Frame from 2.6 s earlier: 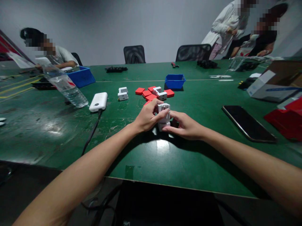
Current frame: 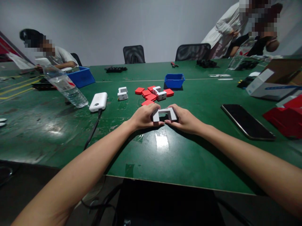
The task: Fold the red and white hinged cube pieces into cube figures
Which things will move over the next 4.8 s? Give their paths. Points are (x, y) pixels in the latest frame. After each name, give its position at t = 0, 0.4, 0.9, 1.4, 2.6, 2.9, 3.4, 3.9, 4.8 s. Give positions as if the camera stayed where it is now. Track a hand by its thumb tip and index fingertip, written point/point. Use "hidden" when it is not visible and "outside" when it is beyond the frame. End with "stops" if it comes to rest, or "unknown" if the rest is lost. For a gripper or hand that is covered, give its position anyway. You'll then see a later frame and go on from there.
white U-shaped plastic base: (165, 114) (164, 114) (165, 112) (162, 112) (162, 110) (165, 110) (162, 108) (162, 112) (162, 115)
left hand: (164, 124)/(159, 111) (167, 124)/(162, 113) (166, 127)/(164, 111) (166, 127)/(162, 117) (163, 114)/(162, 102) (165, 122)/(167, 98) (160, 109)/(159, 101) (161, 118)/(159, 109) (162, 123)/(160, 112)
right hand: (166, 122)/(167, 113) (166, 122)/(167, 113) (164, 117)/(168, 103) (163, 122)/(162, 116) (164, 123)/(164, 116) (165, 122)/(166, 115) (166, 121)/(167, 112) (167, 120)/(168, 110) (165, 124)/(165, 114)

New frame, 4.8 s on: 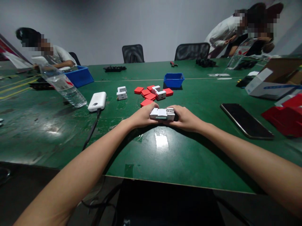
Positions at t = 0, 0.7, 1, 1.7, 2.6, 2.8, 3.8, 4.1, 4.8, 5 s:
white U-shaped plastic base: (162, 114) (161, 116) (160, 114) (160, 114) (162, 116) (162, 115) (170, 118) (170, 118) (167, 111) (167, 111)
left hand: (161, 122)/(159, 112) (162, 115)/(161, 110) (162, 122)/(157, 108) (159, 112)/(152, 110) (162, 124)/(157, 113) (163, 123)/(156, 115) (167, 131)/(162, 115) (168, 132)/(164, 113) (164, 125)/(165, 100) (161, 123)/(165, 99)
right hand: (165, 123)/(165, 113) (169, 119)/(161, 105) (165, 123)/(163, 104) (166, 120)/(167, 109) (165, 123)/(164, 112) (166, 118)/(164, 106) (167, 116)/(166, 113) (166, 116)/(165, 113) (169, 113)/(166, 100) (168, 113)/(167, 99)

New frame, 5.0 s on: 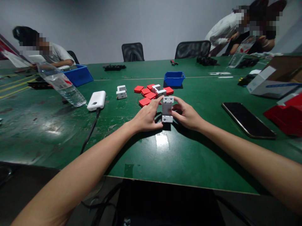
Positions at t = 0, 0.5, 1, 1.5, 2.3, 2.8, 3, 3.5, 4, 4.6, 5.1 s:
white U-shaped plastic base: (168, 110) (167, 110) (167, 112) (167, 112) (160, 108) stops
red square plastic piece: (145, 102) (148, 103) (160, 114) (160, 113) (176, 103) (175, 104) (180, 107) (176, 103) (174, 103) (177, 107) (179, 105)
left hand: (162, 122)/(166, 98) (150, 109)/(147, 100) (162, 124)/(166, 102) (166, 126)/(167, 100) (163, 121)/(161, 97) stops
right hand: (169, 113)/(167, 98) (169, 113)/(167, 97) (171, 113)/(166, 99) (173, 114)/(166, 97) (177, 98)/(176, 100) (172, 112)/(173, 103) (170, 112)/(173, 105) (169, 109)/(170, 104) (171, 110)/(173, 101) (170, 113)/(172, 105) (172, 110)/(175, 102)

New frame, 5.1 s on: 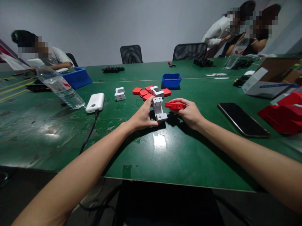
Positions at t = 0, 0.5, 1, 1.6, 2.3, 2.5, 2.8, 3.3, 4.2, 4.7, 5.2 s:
red square plastic piece: (174, 106) (172, 106) (170, 106) (170, 105) (172, 106) (171, 106) (175, 108) (173, 102) (169, 101) (169, 105) (170, 105)
right hand: (169, 111)/(171, 103) (168, 113)/(168, 106) (171, 105)/(170, 100) (168, 108)/(175, 104) (171, 113)/(175, 105) (170, 114)/(174, 105) (166, 115)/(173, 107) (168, 106)/(171, 104) (173, 99)/(173, 100) (171, 104)/(176, 105) (169, 107)/(172, 102)

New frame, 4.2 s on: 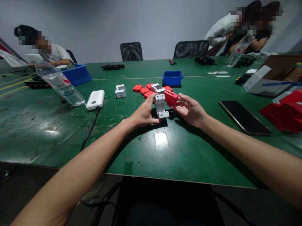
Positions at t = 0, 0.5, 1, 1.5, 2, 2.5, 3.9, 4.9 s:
red square plastic piece: (171, 98) (171, 102) (172, 103) (174, 102) (174, 101) (179, 100) (177, 101) (173, 100)
right hand: (175, 96)/(175, 97) (173, 101)/(178, 103) (171, 104)/(174, 99) (173, 108)/(177, 101) (171, 105)/(178, 100) (172, 102)/(176, 100) (170, 106)/(174, 100) (175, 104)/(174, 97)

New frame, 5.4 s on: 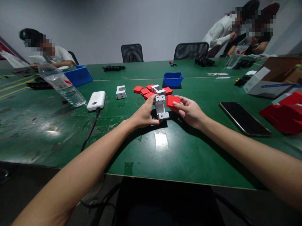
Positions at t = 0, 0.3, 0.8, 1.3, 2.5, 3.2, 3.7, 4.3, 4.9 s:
red square plastic piece: (173, 102) (174, 104) (176, 106) (178, 107) (177, 98) (177, 104) stops
right hand: (172, 103)/(175, 97) (171, 106)/(173, 99) (177, 112)/(177, 102) (176, 113)/(177, 103) (171, 105)/(172, 101) (169, 107)/(170, 101) (168, 108)/(171, 102) (168, 112)/(173, 100) (168, 112)/(174, 104)

